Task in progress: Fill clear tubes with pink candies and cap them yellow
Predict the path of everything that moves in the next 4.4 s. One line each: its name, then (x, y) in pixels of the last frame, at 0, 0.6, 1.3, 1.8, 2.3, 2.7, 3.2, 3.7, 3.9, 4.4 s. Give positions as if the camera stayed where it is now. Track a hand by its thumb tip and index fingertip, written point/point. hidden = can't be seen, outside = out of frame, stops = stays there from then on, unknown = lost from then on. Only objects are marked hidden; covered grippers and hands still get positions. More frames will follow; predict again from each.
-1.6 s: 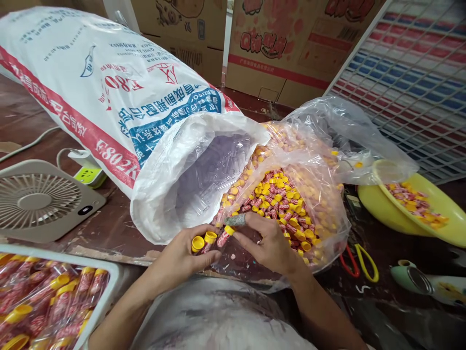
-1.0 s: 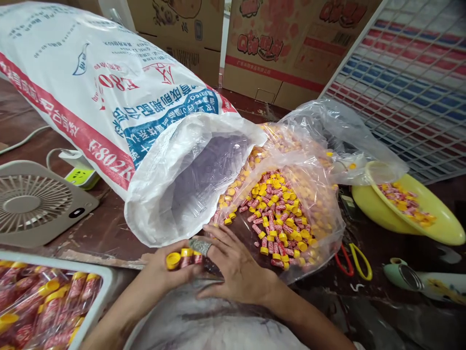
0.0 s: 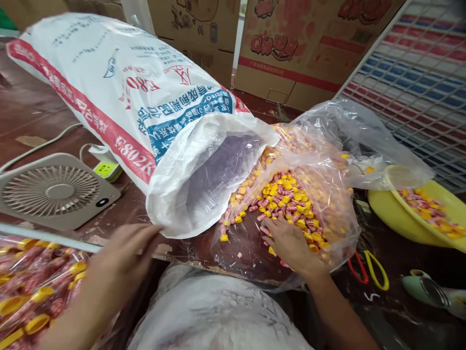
bunch of yellow-capped candy tubes: hidden (249, 222) (230, 234) (207, 210) (206, 212) (226, 233) (209, 199) (200, 205) (198, 218) (206, 228)
left hand: (171, 235)/(180, 227) (214, 218)/(217, 213) (240, 241)/(234, 235) (204, 211)/(208, 208) (208, 217)/(210, 214) (239, 242)/(237, 234) (217, 205)/(215, 202) (216, 208)/(211, 203) (217, 220)/(215, 213) (227, 230)/(227, 226)
right hand: (266, 234)/(263, 224) (250, 225)/(257, 221) (217, 262)/(228, 225) (235, 227)/(236, 222) (256, 218)/(258, 213) (225, 250)/(233, 223) (249, 218)/(254, 211) (227, 223)/(229, 216) (224, 226)/(225, 219) (249, 225)/(252, 223)

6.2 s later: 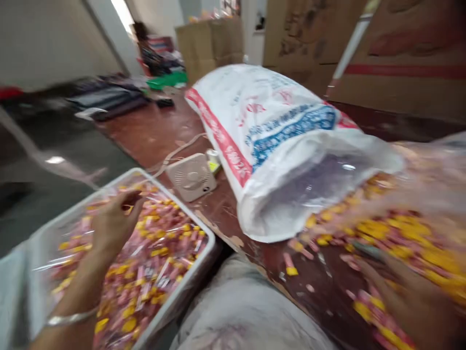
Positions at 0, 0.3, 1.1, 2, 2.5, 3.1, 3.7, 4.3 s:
bunch of yellow-capped candy tubes: hidden hidden hidden (305, 259) (295, 259) (283, 259) (310, 262) (292, 210)
left hand: (148, 202)/(146, 197) (267, 230)/(276, 231) (280, 216)/(283, 213) (321, 269)/(317, 260) (276, 208)/(277, 212) (310, 269)/(303, 263) (334, 265)/(319, 271) (291, 209)/(291, 203)

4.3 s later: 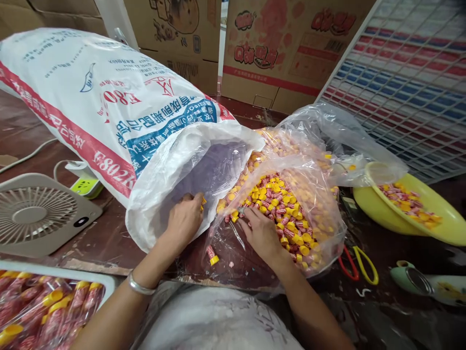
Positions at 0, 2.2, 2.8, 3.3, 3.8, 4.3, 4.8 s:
bunch of yellow-capped candy tubes: hidden hidden hidden (212, 234) (221, 243) (182, 206) (181, 221)
left hand: (199, 204)/(201, 197) outside (181, 217)/(188, 212) (214, 242)/(214, 236) (234, 246)/(232, 246) (176, 205)/(178, 207) (181, 224)/(181, 217)
right hand: (241, 219)/(240, 219) (247, 230)/(247, 228) (226, 246)/(223, 241) (238, 235)/(238, 230) (207, 264)/(216, 236) (231, 227)/(229, 227) (257, 220)/(259, 215)

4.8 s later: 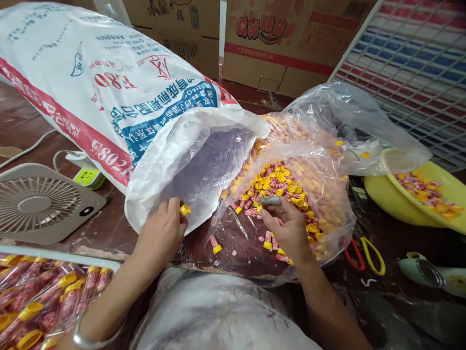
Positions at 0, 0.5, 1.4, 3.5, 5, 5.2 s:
bunch of yellow-capped candy tubes: (183, 211) (195, 231) (199, 207) hidden hidden hidden
left hand: (183, 214)/(183, 207) (212, 233)/(214, 227) (213, 212)/(208, 212) outside (197, 220)/(199, 209) (210, 243)/(214, 230)
right hand: (261, 211)/(263, 206) (249, 218)/(252, 211) (221, 238)/(232, 215) (246, 216)/(248, 212) (255, 213)/(254, 213) (255, 214)/(251, 209)

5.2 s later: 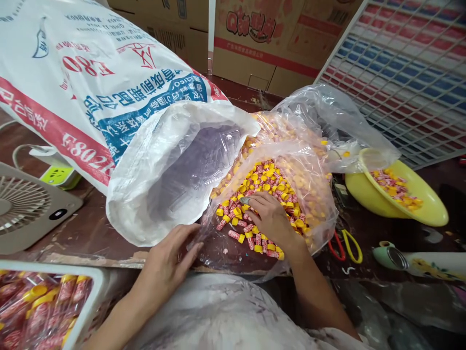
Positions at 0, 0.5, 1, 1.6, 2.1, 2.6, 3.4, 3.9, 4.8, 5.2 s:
bunch of yellow-capped candy tubes: hidden (220, 234) (214, 228) (183, 204) (191, 245) (209, 232) (194, 198) (209, 236) hidden hidden
left hand: (200, 243)/(203, 229) (216, 247)/(221, 235) (219, 234)/(220, 231) (177, 203)/(180, 199) (213, 243)/(215, 236) (233, 242)/(225, 236) (207, 204)/(203, 206) (224, 246)/(218, 246) unknown
right hand: (245, 211)/(241, 206) (229, 228)/(238, 228) (209, 247)/(212, 222) (240, 244)/(242, 239) (228, 225)/(235, 227) (198, 262)/(213, 225) (243, 214)/(242, 213) (219, 245)/(220, 219) (230, 227)/(223, 228) (231, 224)/(230, 224)

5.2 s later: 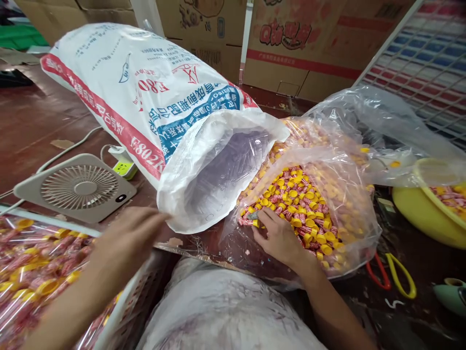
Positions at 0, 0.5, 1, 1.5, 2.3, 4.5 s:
bunch of yellow-capped candy tubes: hidden (234, 225) (236, 240) (215, 205) (233, 234) (125, 240)
left hand: (176, 222)/(190, 219) (228, 233)/(229, 227) (249, 247)/(243, 246) (211, 204)/(218, 200) (250, 234)/(249, 237) (137, 242)/(137, 231)
right hand: (255, 225)/(254, 225) (250, 222)/(248, 215) (223, 267)/(233, 232) (269, 221)/(266, 224) (234, 255)/(247, 223) unknown

